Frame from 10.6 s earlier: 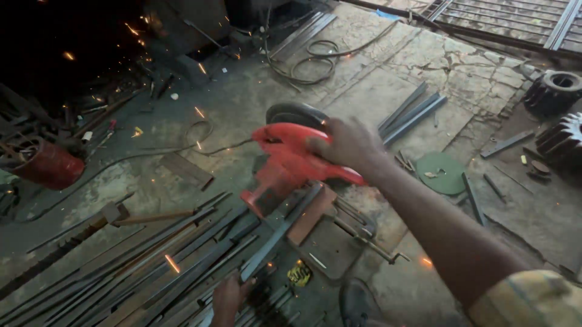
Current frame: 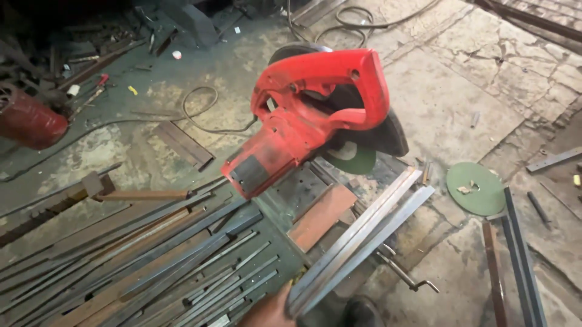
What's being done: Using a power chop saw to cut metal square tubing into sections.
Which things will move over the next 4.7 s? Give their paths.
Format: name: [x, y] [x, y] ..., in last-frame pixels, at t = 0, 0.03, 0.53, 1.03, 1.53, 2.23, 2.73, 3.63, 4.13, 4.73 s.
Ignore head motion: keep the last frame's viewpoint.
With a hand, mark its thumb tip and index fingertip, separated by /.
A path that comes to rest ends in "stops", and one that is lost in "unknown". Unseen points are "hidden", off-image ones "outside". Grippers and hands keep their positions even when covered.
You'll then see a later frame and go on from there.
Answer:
red chop saw: [305, 123] [305, 123] [305, 123] [305, 123] [305, 123] [305, 123] [305, 123] [305, 123] [306, 134] [320, 156]
bundle of square steel tubes: [356, 243] [354, 247] [332, 266] [310, 286] [320, 272] [333, 275] [335, 270] [327, 290] stops
rusty square steel tube: hidden hidden hidden [299, 284] [315, 260] [310, 266] [310, 271] [286, 247] [290, 237] [287, 238]

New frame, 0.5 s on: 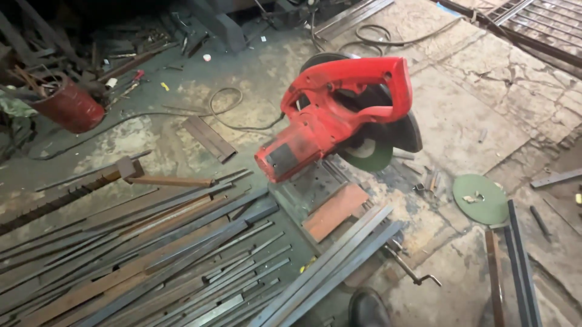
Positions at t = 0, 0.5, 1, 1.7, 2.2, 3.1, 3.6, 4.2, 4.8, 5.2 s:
red chop saw: [332, 118] [332, 118] [332, 118] [332, 118] [332, 118] [332, 118] [332, 129] [342, 150] [354, 170] [358, 172]
bundle of square steel tubes: [342, 263] [320, 280] [331, 266] [344, 268] [345, 266] [338, 281] stops
rusty square steel tube: hidden [313, 270] [325, 256] [323, 257] [322, 264] [302, 236] [305, 230] [302, 230] [294, 239] [294, 237]

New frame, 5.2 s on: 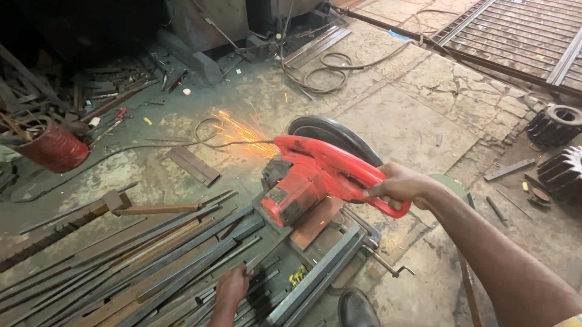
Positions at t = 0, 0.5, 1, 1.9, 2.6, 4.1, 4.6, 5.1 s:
red chop saw: [323, 174] [324, 176] [327, 176] [328, 177] [329, 178] [319, 136] stops
rusty square steel tube: [276, 243] [271, 250] [271, 249] [270, 250] [271, 250] hidden hidden [297, 240]
right hand: [365, 195]/[364, 192] [367, 195]/[368, 194] [371, 200]/[371, 196] [374, 206]/[371, 201] [373, 205]/[371, 200] [259, 239]/[256, 229] unknown

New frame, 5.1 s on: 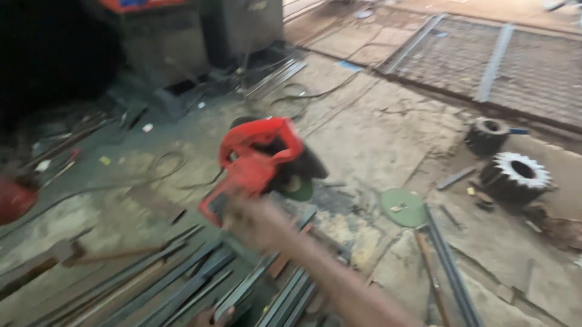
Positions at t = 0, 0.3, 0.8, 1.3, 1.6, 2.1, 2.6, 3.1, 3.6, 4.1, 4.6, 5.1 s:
red chop saw: [257, 166] [232, 171] [234, 173] [238, 172] [239, 173] [258, 192] [267, 200] [269, 202] stops
rusty square steel tube: [259, 269] [243, 272] [242, 271] [245, 265] [244, 264] [236, 275] [232, 279] [233, 281] [229, 285] [226, 289] stops
left hand: [228, 312]/[219, 304] [212, 317]/outside [213, 309]/outside [215, 306]/[200, 320] [213, 305]/[199, 320] [214, 304]/[199, 319] [217, 308]/[201, 318] [214, 317]/[202, 315] [212, 318]/[199, 310] [212, 320]/[202, 308] [209, 323]/[201, 309] [206, 322]/[200, 304]
right hand: [229, 231]/[231, 221] [239, 140]/[238, 114] [255, 147]/[249, 130] [260, 150]/[251, 131] [262, 156]/[254, 134] [293, 197]/[303, 189] [304, 218]/[310, 218] [305, 217]/[311, 216] [308, 222]/[314, 212] [307, 223]/[311, 215] stops

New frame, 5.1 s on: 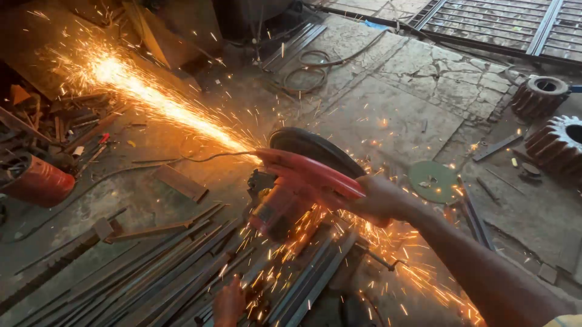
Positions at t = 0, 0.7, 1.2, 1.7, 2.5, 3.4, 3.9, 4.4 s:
red chop saw: [304, 183] [276, 154] [276, 154] [276, 154] [276, 154] [273, 160] [281, 166] [283, 169]
rusty square steel tube: [260, 265] [272, 268] [379, 262] [483, 256] hidden hidden hidden hidden
grey square steel tube: hidden hidden [311, 274] [298, 274] [288, 249] [275, 242] stops
left hand: [244, 293]/[237, 277] [250, 293]/[247, 286] [372, 306]/[384, 288] [267, 318]/[259, 323] [254, 291]/[243, 292] [246, 282]/[238, 283] stops
right hand: [346, 208]/[347, 200] [330, 257]/[310, 229] unknown

